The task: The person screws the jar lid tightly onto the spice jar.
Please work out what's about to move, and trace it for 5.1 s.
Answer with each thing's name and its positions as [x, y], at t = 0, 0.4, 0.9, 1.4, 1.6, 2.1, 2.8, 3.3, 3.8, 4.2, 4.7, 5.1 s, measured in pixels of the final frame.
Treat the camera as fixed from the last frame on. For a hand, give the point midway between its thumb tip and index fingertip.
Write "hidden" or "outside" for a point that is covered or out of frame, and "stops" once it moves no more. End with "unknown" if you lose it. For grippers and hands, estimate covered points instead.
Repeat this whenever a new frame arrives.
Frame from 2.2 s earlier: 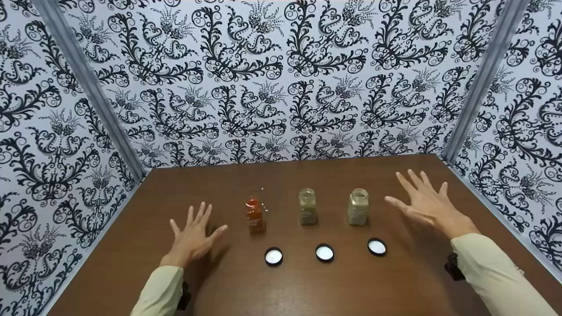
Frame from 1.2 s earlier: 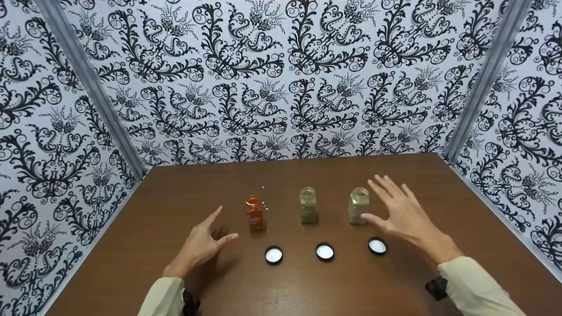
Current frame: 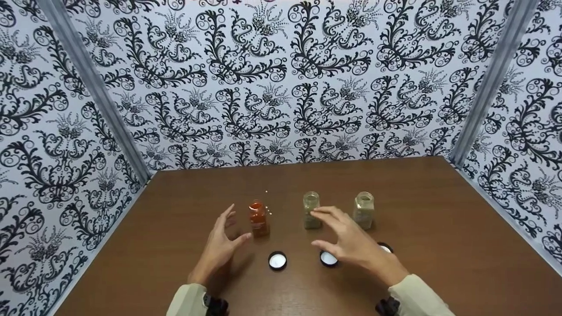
black jar lid with white liner: [278, 261] [278, 261] [278, 261] [278, 261] [278, 261] [276, 262] [274, 251] [267, 230] [261, 212] [256, 205] stops
left hand: [243, 222] [250, 222] [253, 219] [255, 217] [257, 216] [261, 215] stops
right hand: [313, 230] [291, 240] [274, 247] [272, 253] [273, 256] [271, 271] [268, 255] [259, 234] [256, 213] [255, 205] stops

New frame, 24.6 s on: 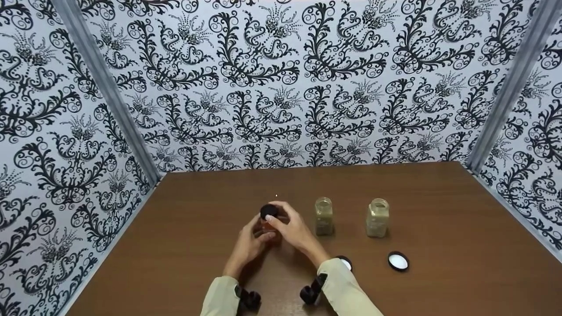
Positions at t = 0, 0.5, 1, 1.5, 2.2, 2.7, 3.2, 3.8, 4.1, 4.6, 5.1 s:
left hand: [273, 223] [273, 224] [273, 224] [273, 224] [268, 216] [280, 205] [307, 211] [320, 220] [322, 219] [324, 215] [324, 215]
right hand: [269, 212] [268, 213] [269, 214] [268, 214] [278, 208] [310, 196] [335, 205] [338, 240] [335, 257] [336, 272] [335, 261]

